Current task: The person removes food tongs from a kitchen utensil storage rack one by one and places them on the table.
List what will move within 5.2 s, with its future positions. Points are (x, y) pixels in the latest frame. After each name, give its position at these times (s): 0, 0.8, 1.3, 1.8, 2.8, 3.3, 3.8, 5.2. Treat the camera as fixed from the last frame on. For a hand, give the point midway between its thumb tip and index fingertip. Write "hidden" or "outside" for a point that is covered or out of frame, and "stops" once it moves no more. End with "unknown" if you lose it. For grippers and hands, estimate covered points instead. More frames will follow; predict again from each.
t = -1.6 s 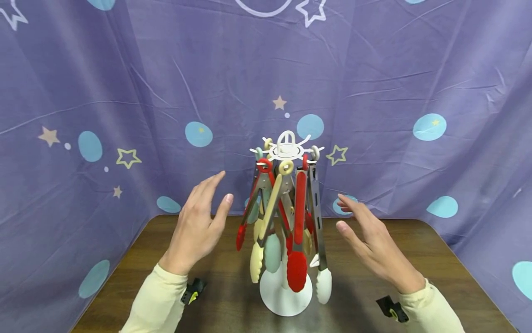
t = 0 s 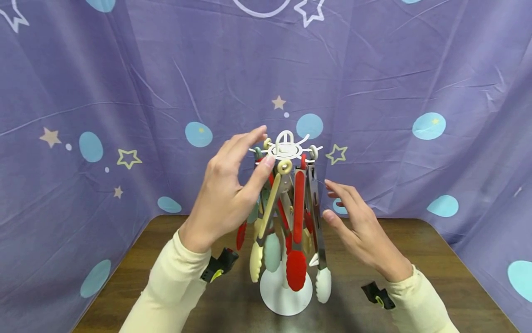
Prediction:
steel tongs with white tips: (318, 227) (318, 227) (318, 227) (318, 227) (318, 227) (318, 227) (298, 227) (313, 221)
left hand: (264, 142) (282, 133) (283, 133) (282, 132) (274, 135) (288, 133) stops
right hand: (319, 197) (317, 196) (319, 194) (320, 194) (318, 194) (310, 198) (296, 207) (307, 201)

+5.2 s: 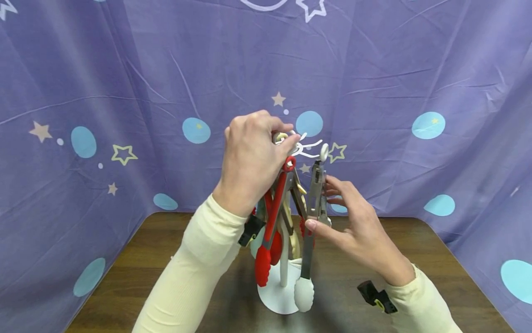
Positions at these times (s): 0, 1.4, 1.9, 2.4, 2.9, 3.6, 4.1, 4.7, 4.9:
steel tongs with white tips: (314, 220) (354, 218) (364, 222) (376, 224) (389, 231) (399, 239) (406, 245) (411, 252) (411, 254)
right hand: (309, 200) (349, 193) (357, 193) (365, 192) (374, 199) (384, 210) (391, 220) (398, 226) (398, 227)

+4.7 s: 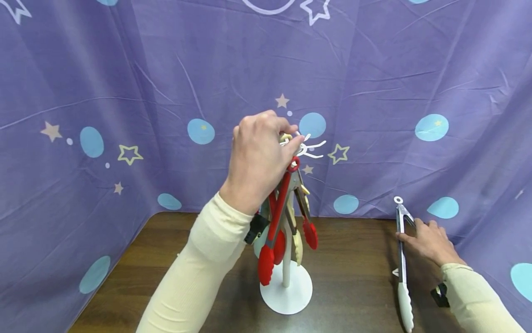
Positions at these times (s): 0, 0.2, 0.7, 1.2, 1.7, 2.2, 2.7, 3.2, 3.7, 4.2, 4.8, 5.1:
steel tongs with white tips: (414, 253) (415, 256) (414, 258) (416, 260) (417, 262) (418, 264) (418, 267) stops
right hand: (401, 227) (401, 229) (401, 233) (402, 237) (403, 241) (404, 245) (407, 249) (407, 256) (404, 257) (404, 257) (405, 243) (402, 234)

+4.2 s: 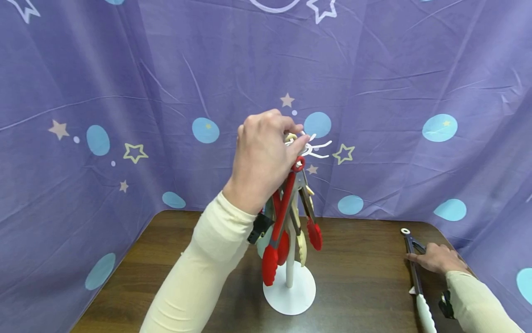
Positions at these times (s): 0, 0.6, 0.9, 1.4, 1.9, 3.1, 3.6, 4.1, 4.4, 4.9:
red silicone tongs: (280, 216) (280, 216) (280, 216) (280, 216) (280, 216) (280, 216) (280, 216) (306, 219) stops
right hand: (410, 259) (411, 245) (407, 236) (392, 222) (367, 210) (326, 208) (315, 207) (304, 205) (298, 208) (299, 207)

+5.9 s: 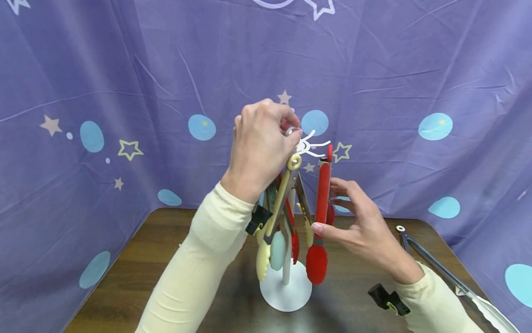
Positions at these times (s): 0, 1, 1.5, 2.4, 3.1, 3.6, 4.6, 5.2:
red silicone tongs: (322, 213) (344, 215) (354, 216) (364, 217) (368, 221) (370, 225) (373, 235) (372, 237)
right hand: (311, 204) (336, 203) (345, 204) (356, 204) (360, 206) (363, 211) (365, 223) (363, 226)

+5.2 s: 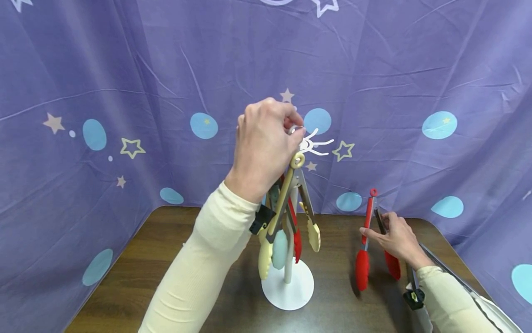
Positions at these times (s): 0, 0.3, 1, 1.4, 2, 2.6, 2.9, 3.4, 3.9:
red silicone tongs: (375, 237) (371, 240) (367, 242) (366, 245) (364, 248) (363, 251) (363, 251) (364, 254) (364, 256)
right hand: (366, 225) (361, 227) (357, 231) (357, 233) (356, 237) (356, 238) (356, 239) (357, 240) (356, 244)

